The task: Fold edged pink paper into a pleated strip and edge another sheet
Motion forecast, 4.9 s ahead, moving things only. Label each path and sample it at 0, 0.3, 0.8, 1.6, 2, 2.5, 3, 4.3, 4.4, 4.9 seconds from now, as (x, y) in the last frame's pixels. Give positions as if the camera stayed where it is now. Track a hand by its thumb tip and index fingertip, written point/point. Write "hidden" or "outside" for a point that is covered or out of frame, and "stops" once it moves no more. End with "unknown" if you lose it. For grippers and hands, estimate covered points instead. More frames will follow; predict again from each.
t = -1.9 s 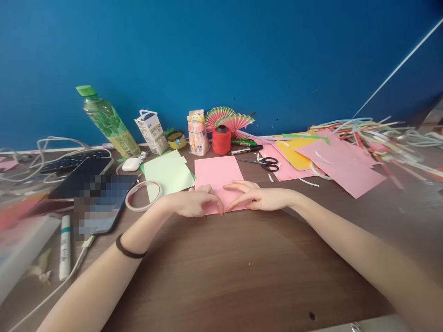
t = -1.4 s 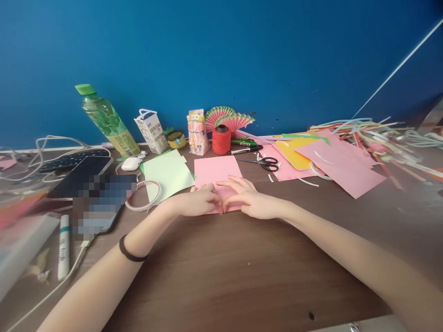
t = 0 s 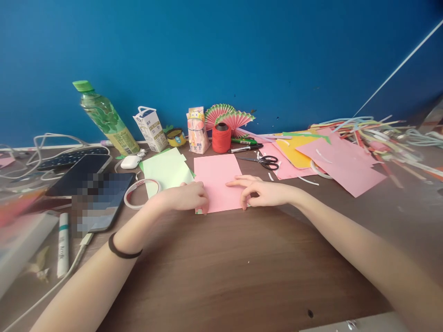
left hand: (205, 203)/(206, 215) (201, 206)/(203, 216) (197, 209)/(203, 217) (196, 210)/(203, 217) (198, 210)/(203, 217) (197, 211)/(204, 217) (197, 212)/(203, 217) (200, 215)/(200, 211) (200, 214)/(200, 210) (194, 185)/(198, 188)

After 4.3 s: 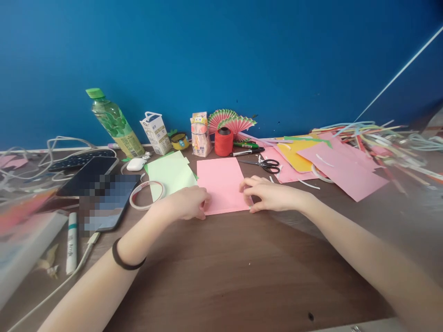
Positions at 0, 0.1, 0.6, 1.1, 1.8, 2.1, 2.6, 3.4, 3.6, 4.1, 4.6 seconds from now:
pink paper sheet with green edges: (222, 184) (222, 184) (221, 175) (224, 177) (237, 230) (238, 231) (236, 231) (234, 223) stops
left hand: (203, 216)/(203, 213) (203, 215)/(203, 212) (198, 187)/(201, 190) (194, 163)/(199, 160) (204, 187)/(207, 191) (204, 188)/(206, 191) (202, 188)/(204, 192) (201, 183)/(203, 186) (200, 185)/(203, 187) (201, 187)/(204, 190) (202, 188)/(203, 194)
right hand: (251, 210)/(254, 208) (251, 210)/(254, 208) (252, 188)/(249, 193) (264, 173)/(261, 179) (249, 184)/(248, 188) (250, 184)/(248, 189) (252, 184)/(248, 190) (249, 180)/(246, 184) stops

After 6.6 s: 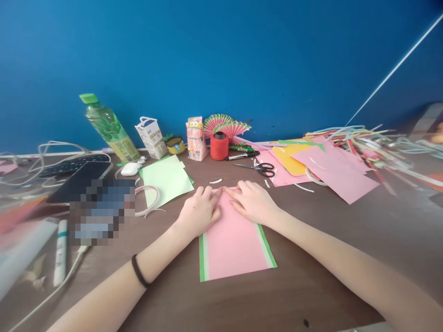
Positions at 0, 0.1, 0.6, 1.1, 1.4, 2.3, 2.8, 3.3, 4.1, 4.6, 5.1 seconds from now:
pink paper sheet with green edges: (232, 231) (232, 231) (231, 231) (232, 230) (229, 239) (234, 245) (223, 172) (217, 177) (219, 184) stops
left hand: (218, 205)/(220, 189) (217, 205)/(220, 190) (216, 204)/(215, 189) (205, 193)/(209, 190) (208, 193)/(207, 195) (209, 198)/(212, 204) (202, 180)/(207, 176) (208, 198)/(205, 202) (210, 204)/(207, 208) (212, 205)/(209, 207) (212, 207)/(206, 208)
right hand: (233, 200)/(225, 187) (233, 199)/(225, 188) (234, 200)/(228, 189) (242, 190)/(233, 185) (238, 192)/(236, 194) (239, 198)/(237, 197) (250, 176)/(243, 177) (240, 194)/(241, 197) (239, 199)/(242, 199) (240, 202)/(246, 202) (240, 204)/(247, 202)

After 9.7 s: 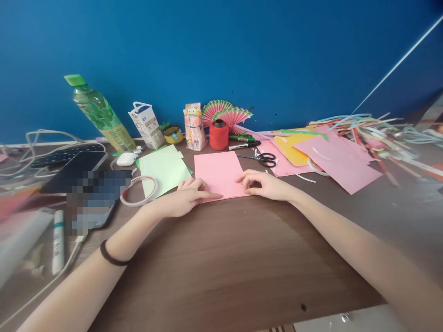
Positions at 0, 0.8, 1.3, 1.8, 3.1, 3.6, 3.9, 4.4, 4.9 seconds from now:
pink paper sheet with green edges: (219, 175) (219, 176) (219, 175) (219, 175) (220, 159) (199, 139) (204, 146) (200, 156) (202, 156)
left hand: (201, 197)/(222, 198) (202, 200)/(225, 201) (201, 203)/(226, 201) (199, 201)/(223, 202) (193, 172)/(198, 170) (158, 145)/(165, 138) (156, 149)/(165, 144) (145, 151)/(159, 147) (150, 150)/(163, 146)
right hand: (247, 192)/(246, 194) (246, 192)/(231, 199) (251, 191)/(228, 200) (250, 191)/(231, 201) (250, 169)/(243, 168) (229, 179)/(216, 173) (232, 177)/(227, 170) (268, 148)/(258, 148) (284, 142)/(276, 145)

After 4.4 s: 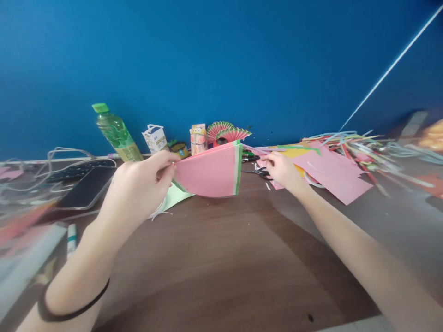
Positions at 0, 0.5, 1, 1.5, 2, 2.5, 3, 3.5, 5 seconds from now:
pink paper sheet with green edges: (211, 172) (214, 172) (224, 195) (223, 231) (228, 236) stops
left hand: (167, 169)/(177, 165) (171, 168)/(180, 164) (181, 167)/(183, 170) (202, 196)/(200, 197) (199, 200)/(201, 203) (195, 201)/(198, 204) (195, 199)/(197, 204) (194, 199)/(196, 204) (195, 200)/(200, 201)
right hand: (268, 163)/(259, 163) (282, 157)/(275, 160) (262, 152)/(253, 146) (242, 191)/(241, 192) (241, 194)/(238, 196) stops

